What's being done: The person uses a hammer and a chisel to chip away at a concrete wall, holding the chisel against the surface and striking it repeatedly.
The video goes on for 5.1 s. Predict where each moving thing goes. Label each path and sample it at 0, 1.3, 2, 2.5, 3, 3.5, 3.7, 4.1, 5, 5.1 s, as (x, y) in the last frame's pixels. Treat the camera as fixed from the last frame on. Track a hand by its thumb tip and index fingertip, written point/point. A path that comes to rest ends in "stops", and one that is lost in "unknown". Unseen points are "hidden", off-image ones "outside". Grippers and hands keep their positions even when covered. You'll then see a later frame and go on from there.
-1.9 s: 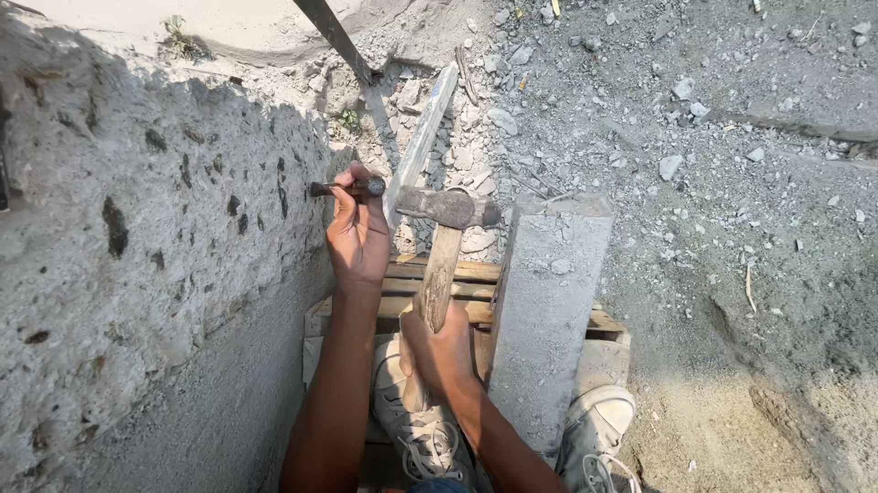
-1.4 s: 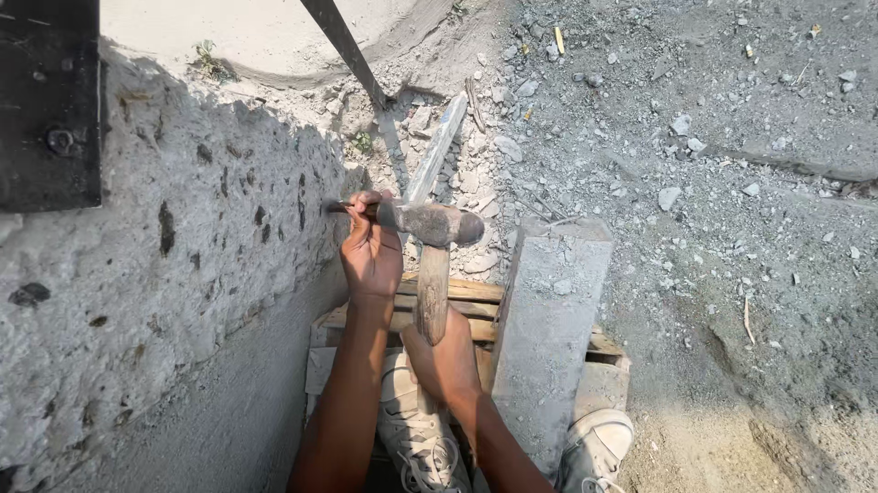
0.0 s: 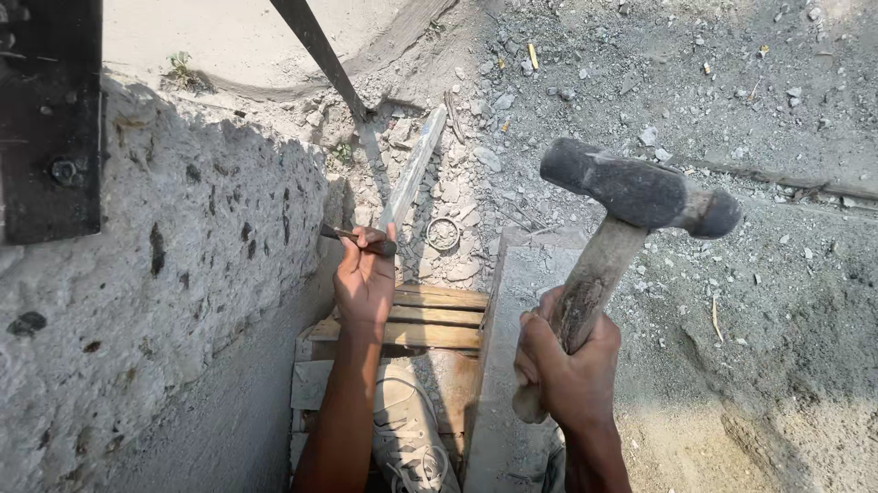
ball-peen hammer with wooden handle: (605, 257) (507, 318) (521, 281) (432, 283) (431, 287) (420, 287) (585, 291) (441, 273) (608, 336) (438, 289)
dark steel chisel: (357, 240) (362, 216) (359, 222) (344, 218) (356, 218) (360, 223) (343, 215) (350, 216) (365, 210) (355, 217)
left hand: (344, 236)/(353, 230) (342, 214)/(356, 215) (345, 220)/(361, 222) (342, 217)/(354, 215) (346, 213)/(358, 213) (339, 213)/(350, 214) (325, 211)/(333, 216) (340, 207)/(345, 209) (351, 209)/(365, 208) (347, 209)/(361, 207)
right hand: (525, 320)/(536, 320) (450, 327)/(467, 329) (451, 331)/(467, 328) (399, 330)/(407, 335) (411, 318)/(438, 318) (406, 325)/(416, 335) (478, 347)/(492, 351) (413, 337)/(422, 342) (487, 330)/(502, 338) (419, 325)/(424, 337)

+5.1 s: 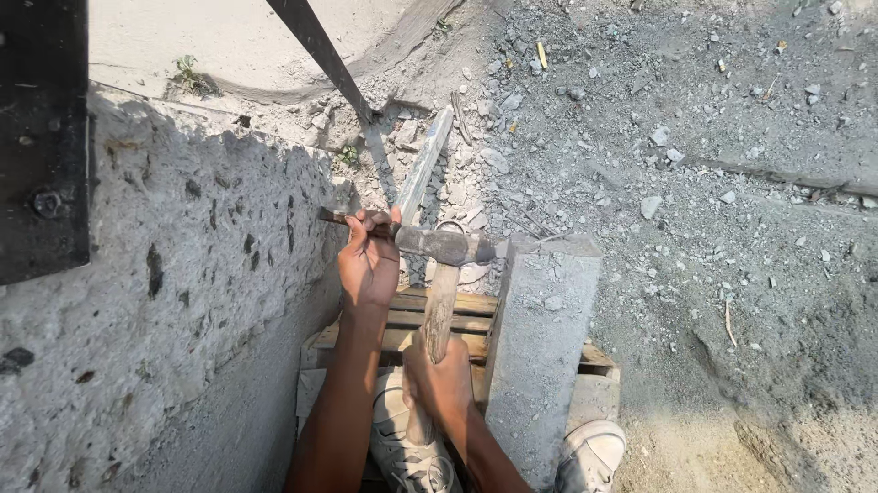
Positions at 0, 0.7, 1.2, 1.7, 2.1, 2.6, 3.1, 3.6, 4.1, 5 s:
ball-peen hammer with wooden handle: (440, 294) (509, 283) (475, 280) (442, 285) (410, 292) (570, 282) (482, 305) (601, 255) (716, 296) (425, 265)
dark steel chisel: (357, 223) (355, 218) (345, 218) (343, 221) (343, 227) (361, 211) (360, 205) (378, 218) (367, 201) (360, 205)
left hand: (348, 215)/(362, 214) (341, 215)/(350, 216) (329, 215)/(340, 216) (325, 213)/(335, 215) (327, 213)/(332, 217) (348, 205)/(364, 208) (344, 202)/(354, 203) (370, 215)/(381, 218) (356, 198)/(368, 201) (371, 198)/(378, 199)
right hand: (422, 331)/(427, 343) (458, 343)/(468, 348) (439, 344)/(446, 347) (420, 345)/(429, 347) (402, 338)/(411, 341) (503, 337)/(511, 342) (441, 311)/(470, 309) (514, 316)/(523, 323) (571, 344)/(589, 345) (417, 333)/(424, 332)

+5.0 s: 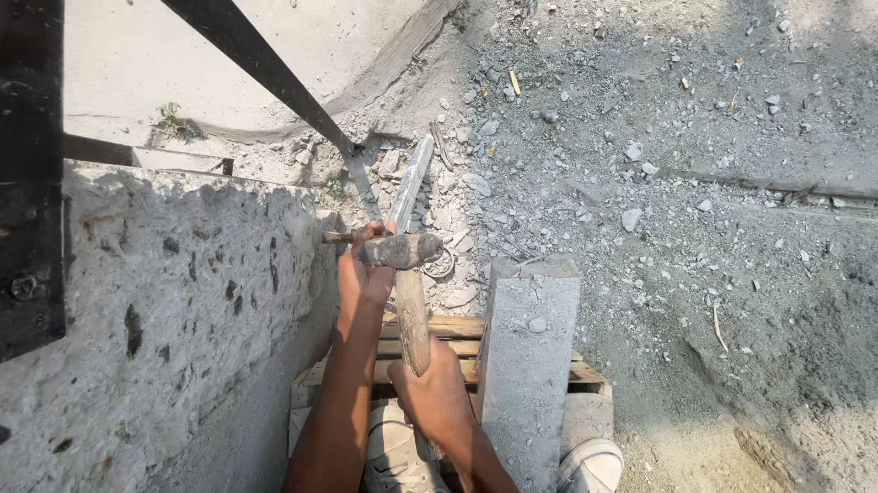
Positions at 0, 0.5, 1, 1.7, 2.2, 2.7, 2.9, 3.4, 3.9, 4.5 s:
ball-peen hammer with wooden handle: (410, 296) (552, 293) (428, 300) (496, 282) (427, 299) (425, 302) (505, 294) (437, 296) (396, 307) (563, 298)
dark steel chisel: (346, 238) (347, 239) (350, 232) (334, 224) (340, 234) (344, 225) (335, 229) (327, 231) (335, 242) (343, 241)
left hand: (356, 230)/(363, 231) (341, 235)/(350, 237) (337, 229)/(353, 227) (317, 220)/(325, 217) (327, 224)/(337, 224) (334, 222)/(340, 218) (320, 221)/(327, 217) (317, 226)/(323, 221) (327, 234)/(332, 231) (336, 237)/(349, 230)
right hand: (405, 364)/(413, 363) (499, 359)/(508, 363) (413, 340)/(429, 341) (447, 345)/(457, 356) (408, 350)/(416, 345) (390, 332)/(413, 325) (453, 356)/(464, 370) (411, 362)/(416, 370) (388, 340)/(400, 339) (515, 363)/(524, 367)

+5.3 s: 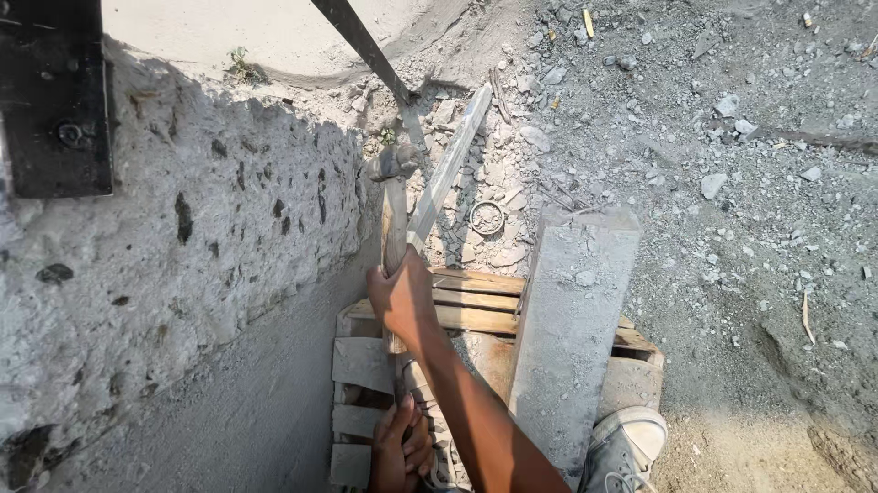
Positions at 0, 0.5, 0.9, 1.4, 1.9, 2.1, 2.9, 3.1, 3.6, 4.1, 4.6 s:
ball-peen hammer with wooden handle: (394, 216) (445, 152) (488, 95) (401, 194) (400, 152) (441, 135) (662, 163) (390, 157) (551, 166) (562, 128) (485, 129)
dark steel chisel: (401, 383) (383, 386) (387, 385) (390, 388) (398, 392) (391, 399) (390, 383) (383, 374) (390, 386) (391, 377) (385, 383)
left hand: (403, 396)/(413, 421) (383, 384)/(402, 407) (385, 387)/(405, 407) (389, 396)/(411, 415) (395, 388)/(417, 411) (392, 390)/(415, 411) (395, 384)/(413, 407) (389, 380)/(408, 404) (392, 383)/(410, 406) (394, 378)/(414, 401) (387, 385)/(406, 405)
right hand: (390, 248)/(394, 245) (388, 207)/(404, 202) (416, 176)/(430, 176) (386, 239)/(395, 235) (386, 179)/(392, 175) (418, 189)/(427, 186) (524, 137)/(537, 145) (383, 194)/(394, 193) (492, 162)/(521, 147) (448, 148)/(458, 157) (409, 171)/(426, 172)

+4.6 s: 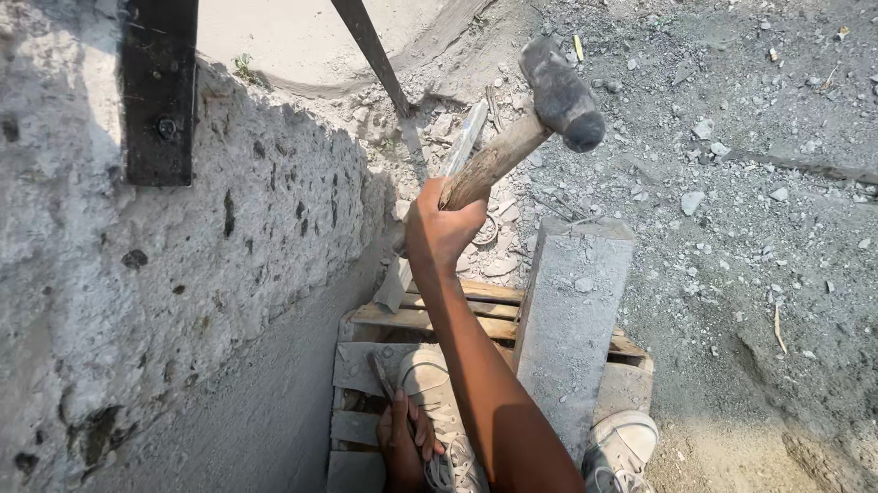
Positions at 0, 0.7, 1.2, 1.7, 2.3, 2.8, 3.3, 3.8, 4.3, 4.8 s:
ball-peen hammer with wooden handle: (499, 155) (424, 174) (418, 202) (418, 198) (462, 240) (408, 273) (643, 254) (722, 363) (473, 304) (770, 285)
dark steel chisel: (392, 394) (396, 400) (395, 400) (395, 388) (392, 391) (386, 385) (403, 260) (406, 256) (395, 267) (440, 341)
left hand: (394, 396)/(413, 417) (398, 393)/(417, 418) (395, 393)/(414, 417) (395, 391)/(415, 415) (391, 387)/(413, 409) (374, 397)/(408, 401) (403, 266)/(415, 253) (404, 260)/(411, 250) (399, 264)/(406, 257) (527, 292)/(562, 281)
right hand: (428, 191)/(443, 192) (403, 226)/(413, 232) (388, 252)/(402, 246) (401, 233)/(416, 224) (428, 293)/(435, 287) (405, 327)/(414, 319) (585, 307)/(595, 287) (689, 346)/(690, 344) (446, 339)/(452, 337) (645, 300)/(664, 306)

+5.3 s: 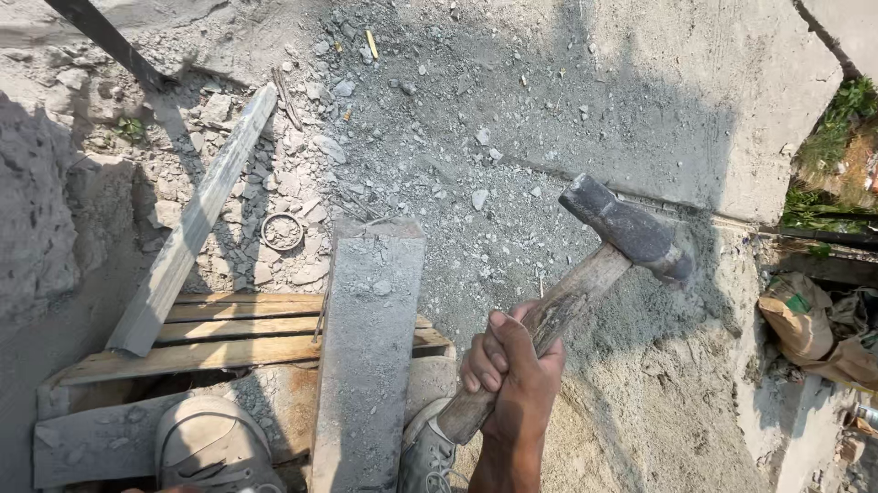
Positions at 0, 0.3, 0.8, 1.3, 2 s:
ball-peen hammer with wooden handle: (569, 294) (560, 283) (546, 311) (530, 294) (306, 305)
dark steel chisel: (246, 449) (248, 480) (247, 428) (197, 267) (200, 243)
left hand: (366, 366)/(350, 357) (252, 492)/outside (240, 436)/(268, 450) (190, 267)/(213, 260) (191, 244)/(209, 244)
right hand: (496, 309)/(506, 310) (495, 314)/(506, 314) (498, 319)/(507, 321) (479, 316)/(485, 335) (264, 346)/(276, 359)

